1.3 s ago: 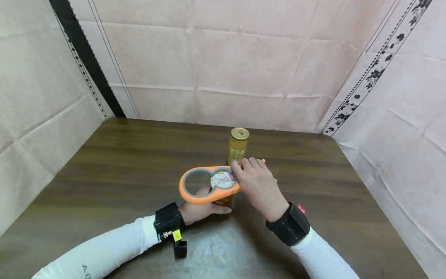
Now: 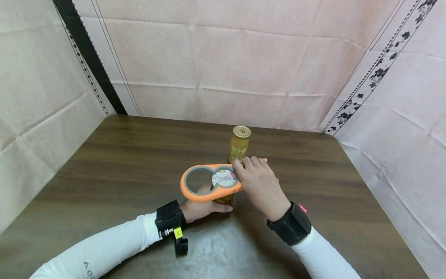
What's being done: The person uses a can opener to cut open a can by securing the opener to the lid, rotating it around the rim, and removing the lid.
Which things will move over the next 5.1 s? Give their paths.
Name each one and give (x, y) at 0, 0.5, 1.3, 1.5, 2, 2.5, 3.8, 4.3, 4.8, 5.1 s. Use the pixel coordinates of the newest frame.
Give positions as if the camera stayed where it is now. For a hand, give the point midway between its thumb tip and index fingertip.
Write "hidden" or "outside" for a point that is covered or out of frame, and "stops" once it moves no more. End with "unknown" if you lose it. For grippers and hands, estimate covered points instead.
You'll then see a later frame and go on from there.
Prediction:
left hand: (232, 189) (231, 188) (231, 188) (231, 188) (231, 187) (230, 187) (231, 184) (230, 183) (227, 180) (226, 177)
right hand: (240, 168) (240, 168) (239, 168) (239, 167) (239, 165) (238, 165) (236, 164) (235, 162) stops

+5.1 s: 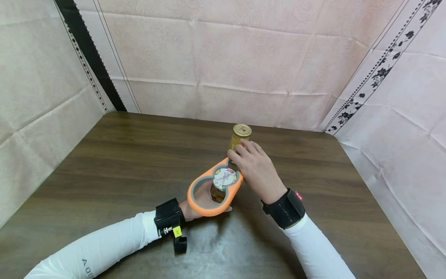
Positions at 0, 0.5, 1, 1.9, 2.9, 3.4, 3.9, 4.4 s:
right hand: (236, 157) (237, 158) (235, 156) (233, 153) (227, 153) (225, 153) (221, 154) (220, 153)

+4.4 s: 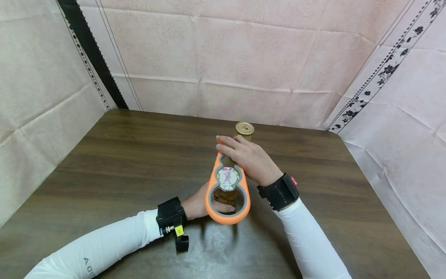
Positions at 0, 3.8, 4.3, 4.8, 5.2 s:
orange and gray jar opener: (228, 185) (220, 183) (221, 177) (221, 171) (223, 173)
white printed jar lid: (228, 178) (224, 176) (226, 171) (227, 167) (230, 168)
right hand: (222, 152) (228, 152) (231, 149) stops

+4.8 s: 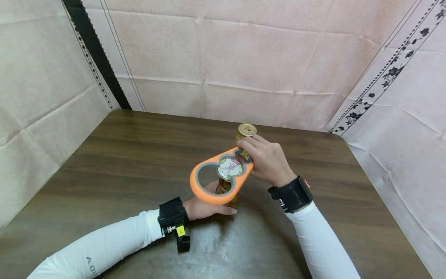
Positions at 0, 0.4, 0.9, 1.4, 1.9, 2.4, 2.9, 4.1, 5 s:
orange and gray jar opener: (224, 173) (226, 174) (226, 172) (224, 169) (223, 168) (226, 156) (227, 151) (234, 144) (236, 145)
glass jar of brown food: (226, 191) (227, 191) (228, 191) (228, 191) (228, 191) (229, 189) (227, 187) (224, 183) (221, 178)
white printed jar lid: (230, 168) (232, 169) (232, 167) (228, 165) (226, 165) (230, 160) (232, 156) (240, 147) (241, 147)
left hand: (237, 195) (238, 197) (237, 197) (237, 195) (235, 190) (236, 197) (233, 194) (231, 190) (227, 185)
right hand: (235, 151) (237, 152) (237, 154) (239, 155) (239, 157) (243, 156) (243, 156) (248, 152) (250, 156)

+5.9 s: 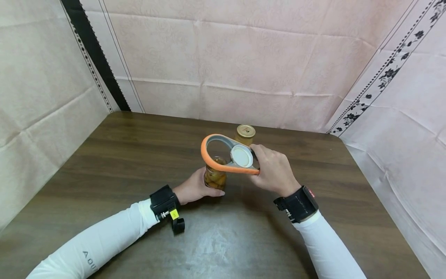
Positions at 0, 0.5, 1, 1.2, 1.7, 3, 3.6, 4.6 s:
orange and gray jar opener: (235, 156) (236, 158) (236, 168) (236, 170) (233, 174) (228, 187) (226, 190) (224, 193)
glass jar of brown food: (215, 174) (214, 172) (213, 168) (211, 167) (207, 163) (198, 153) (195, 150) (189, 144)
white printed jar lid: (242, 156) (244, 158) (245, 166) (245, 168) (241, 172) (236, 184) (234, 186) (231, 189)
left hand: (222, 182) (221, 180) (219, 175) (217, 172) (214, 169) (205, 162) (202, 159) (196, 152)
right hand: (249, 159) (252, 158) (254, 165) (254, 166) (249, 169) (243, 180) (241, 182) (238, 185)

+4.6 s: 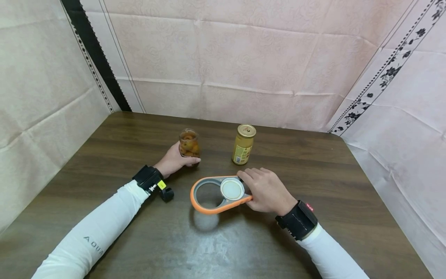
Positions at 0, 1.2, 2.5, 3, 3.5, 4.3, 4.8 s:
orange and gray jar opener: (225, 193) (224, 194) (223, 195) (221, 191) (219, 184) (219, 177) (219, 180)
white printed jar lid: (232, 189) (231, 191) (228, 192) (226, 189) (226, 182) (224, 176) (223, 180)
left hand: (196, 152) (189, 144) (186, 143) unknown
right hand: (239, 185) (238, 188) (240, 201) (237, 202) (238, 198) stops

